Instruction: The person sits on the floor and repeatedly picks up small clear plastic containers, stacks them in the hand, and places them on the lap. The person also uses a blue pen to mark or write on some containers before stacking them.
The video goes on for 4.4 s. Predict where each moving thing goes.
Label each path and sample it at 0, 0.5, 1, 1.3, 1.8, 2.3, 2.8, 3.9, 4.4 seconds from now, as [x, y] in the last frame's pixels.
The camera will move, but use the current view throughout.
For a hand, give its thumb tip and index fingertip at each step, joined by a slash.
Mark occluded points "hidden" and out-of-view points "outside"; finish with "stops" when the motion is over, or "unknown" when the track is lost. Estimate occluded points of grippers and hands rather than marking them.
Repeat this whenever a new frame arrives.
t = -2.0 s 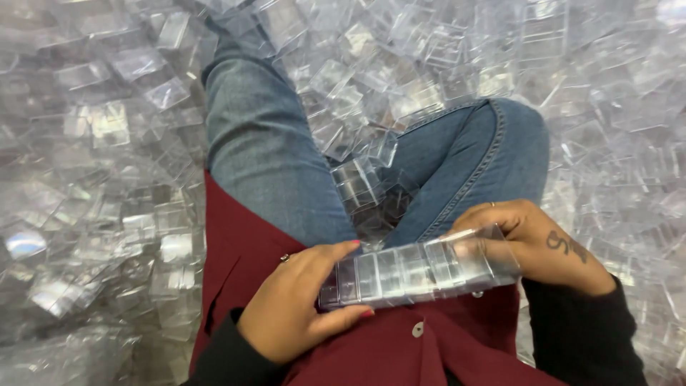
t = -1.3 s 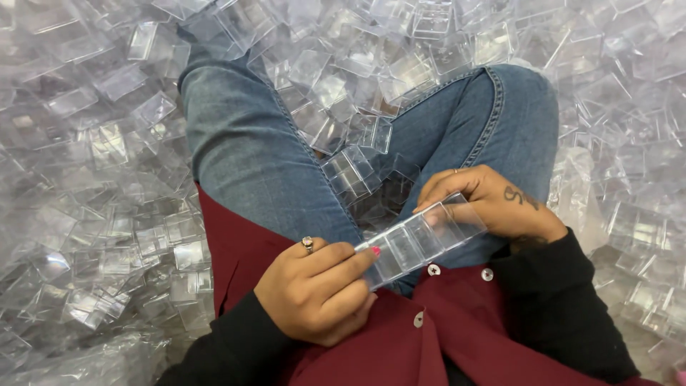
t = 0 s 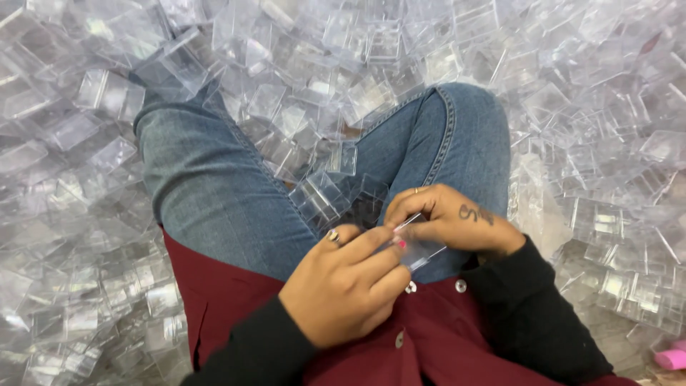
stack of clear plastic containers: [409, 252] [278, 292] [310, 293] [313, 296] [271, 268] [272, 278] [328, 289] [176, 272] [151, 236]
small clear plastic container: hidden [356, 220] [376, 263] [337, 274] hidden hidden hidden hidden hidden
small clear plastic container: [319, 199] [319, 199] [319, 199] [319, 199] [319, 199] [336, 218] [402, 234] hidden hidden
small clear plastic container: [341, 158] [341, 158] [341, 158] [341, 158] [341, 158] [341, 158] [341, 158] [333, 155] [348, 121]
left hand: [397, 291]/[404, 269] [313, 306]/[273, 257] [328, 322]/[303, 259] [327, 327]/[303, 270] [288, 300]/[247, 231] [290, 309]/[248, 238] [328, 339]/[311, 265] [241, 298]/[162, 257] [226, 291]/[155, 248]
right hand: [396, 244]/[388, 241] [360, 205]/[369, 171] [363, 229]/[349, 218] [337, 236]/[327, 227] [351, 169]/[335, 153] [354, 245]/[334, 188] [387, 265]/[377, 243] [343, 218]/[327, 201] [324, 224]/[301, 192]

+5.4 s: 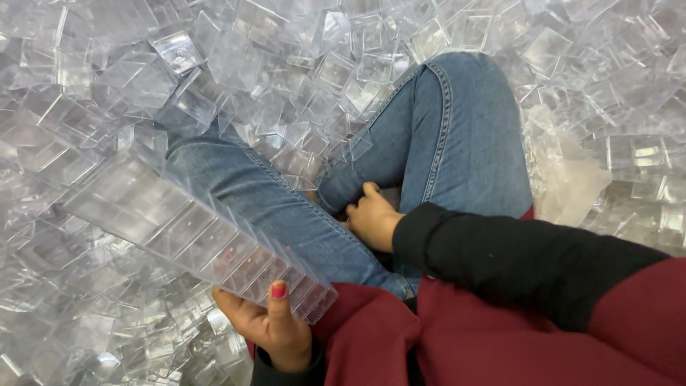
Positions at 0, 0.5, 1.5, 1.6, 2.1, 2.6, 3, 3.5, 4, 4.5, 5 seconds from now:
stack of clear plastic containers: [204, 236] [204, 242] [205, 255] [206, 253] [201, 248] [204, 249] [208, 251] [233, 259] [400, 203] [387, 200] [387, 200]
small clear plastic container: hidden hidden hidden hidden hidden hidden hidden [350, 114] [382, 77] [363, 117] [359, 149]
left hand: [277, 279]/[229, 256] [276, 282]/[225, 258] [297, 292]/[218, 274] [295, 290]/[216, 274] [292, 291]/[215, 273] [293, 292]/[212, 274] [299, 294]/[218, 274] [316, 286]/[266, 277] [366, 223]/[361, 199] [348, 144]/[304, 104] [341, 124]/[297, 95]
right hand: [361, 225]/[343, 216] [351, 230]/[348, 226] [344, 208]/[329, 180] [361, 223]/[340, 207] [348, 242]/[338, 218] [342, 246]/[332, 215] [348, 234]/[352, 234] [368, 118]/[367, 117] [406, 61]/[395, 59] [381, 92]/[368, 97] [380, 154]/[374, 104]

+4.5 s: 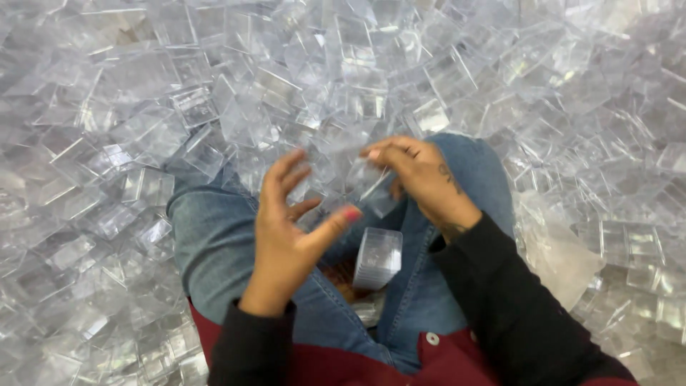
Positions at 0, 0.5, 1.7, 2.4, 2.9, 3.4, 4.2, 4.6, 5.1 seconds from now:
stack of clear plastic containers: hidden [306, 178] [309, 171] [354, 186] [320, 187] [340, 191] [379, 187] [335, 155] [387, 209]
small clear plastic container: [359, 177] [351, 210] hidden hidden hidden hidden hidden hidden hidden
small clear plastic container: hidden hidden [360, 89] [374, 179] hidden hidden hidden hidden hidden
left hand: [339, 208]/[300, 166] [335, 186]/[297, 153] [338, 167]/[321, 139] [368, 216]/[364, 159] [286, 157]/[318, 148] [320, 159]/[336, 150] [394, 217]/[374, 145] [367, 179]/[325, 116] [386, 256]/[395, 172]
right hand: [378, 157]/[366, 158] [370, 218]/[370, 168] [364, 63]/[368, 61] [372, 195]/[361, 176] [393, 125]/[408, 84] [411, 118]/[409, 109] [411, 142]/[401, 134] [428, 89]/[470, 24] [427, 166]/[418, 156]

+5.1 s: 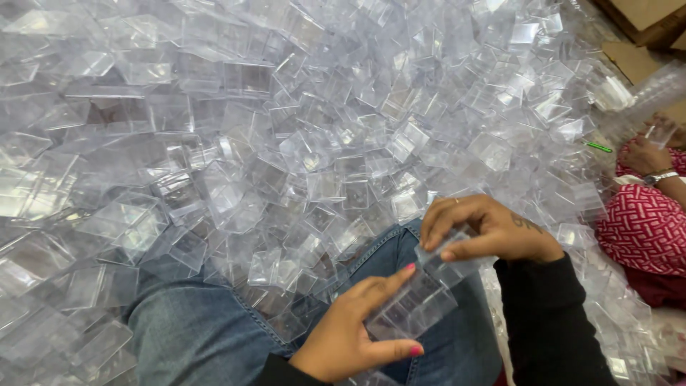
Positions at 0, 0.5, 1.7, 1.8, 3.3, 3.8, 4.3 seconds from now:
stack of clear plastic containers: [413, 306] [387, 288] [339, 268] [348, 271] hidden [381, 326] [381, 326]
small clear plastic container: [450, 255] [433, 247] hidden hidden hidden hidden hidden
small clear plastic container: hidden hidden [352, 113] [420, 122] hidden hidden hidden
left hand: [418, 354]/[412, 267] [409, 328]/[387, 246] [323, 277]/[345, 236] [353, 282]/[353, 229] [327, 280]/[325, 261] [300, 317]/[306, 299] [306, 318]/[307, 297]
right hand: [437, 261]/[425, 250] [430, 250]/[420, 243] [362, 120]/[354, 95] [414, 118]/[400, 107] [384, 322]/[377, 323] [411, 293]/[406, 249] outside

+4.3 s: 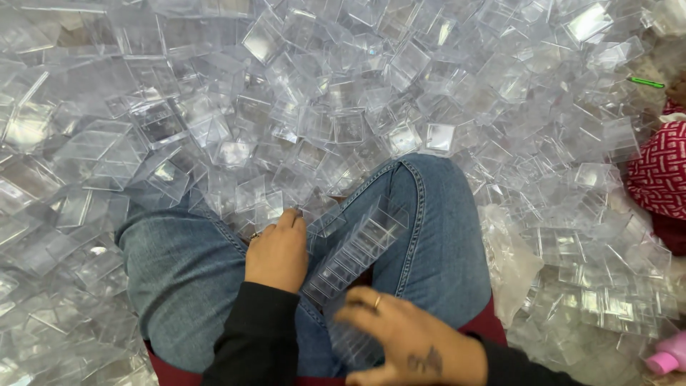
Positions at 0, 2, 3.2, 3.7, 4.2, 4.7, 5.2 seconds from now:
stack of clear plastic containers: hidden hidden [324, 231] [312, 233] [330, 227] [300, 234] [302, 236]
small clear plastic container: hidden hidden hidden [360, 138] [342, 200] hidden hidden
small clear plastic container: hidden hidden hidden hidden hidden [404, 71] [419, 71]
left hand: [297, 246]/[299, 228] [17, 272]/outside [313, 203]/[325, 186] [329, 213]/[312, 190] [351, 240]/[320, 184] [257, 194]/[280, 187] [265, 192]/[284, 196]
right hand: [362, 379]/[344, 306] [433, 173]/[438, 172] [367, 174]/[358, 150] [364, 153]/[374, 104] [354, 189]/[348, 159] [414, 89]/[438, 43] [410, 78]/[439, 64]

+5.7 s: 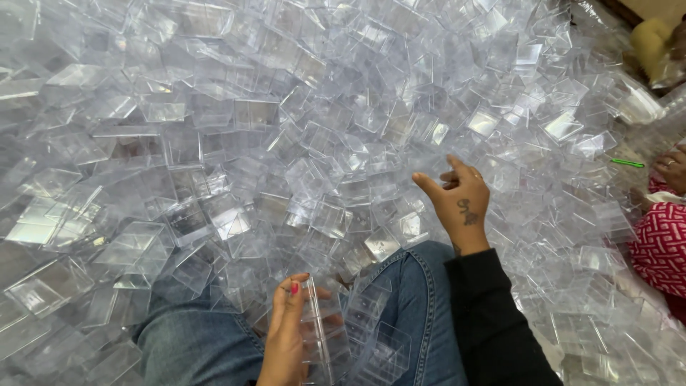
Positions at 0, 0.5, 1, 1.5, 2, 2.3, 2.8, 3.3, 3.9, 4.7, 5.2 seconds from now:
stack of clear plastic containers: [325, 330] [327, 331] [330, 334] [351, 317] [346, 326] [321, 309] [323, 308] [327, 300] [359, 311] [299, 307] [299, 303]
small clear plastic container: [431, 168] [441, 181] [448, 186] [363, 290] hidden hidden hidden hidden hidden hidden hidden
small clear plastic container: hidden hidden hidden hidden hidden [462, 189] [473, 169] [462, 152] [386, 250] hidden hidden
left hand: [293, 281]/[304, 274] [303, 281]/[311, 278] [311, 287]/[314, 278] [369, 346]/[326, 269] [357, 332]/[325, 271] [336, 307]/[305, 260] [339, 307]/[309, 261] [340, 304]/[309, 258] [378, 341]/[349, 271] [253, 316]/[312, 283] [251, 297]/[305, 282]
right hand: [413, 177]/[448, 154] [428, 194]/[453, 162] [430, 191]/[463, 173] [364, 321]/[351, 258] [434, 231]/[428, 215] [457, 200]/[465, 202] [460, 177]/[473, 177] [457, 163]/[453, 158] [405, 253]/[401, 247] [310, 182]/[298, 164] [358, 160]/[347, 152]

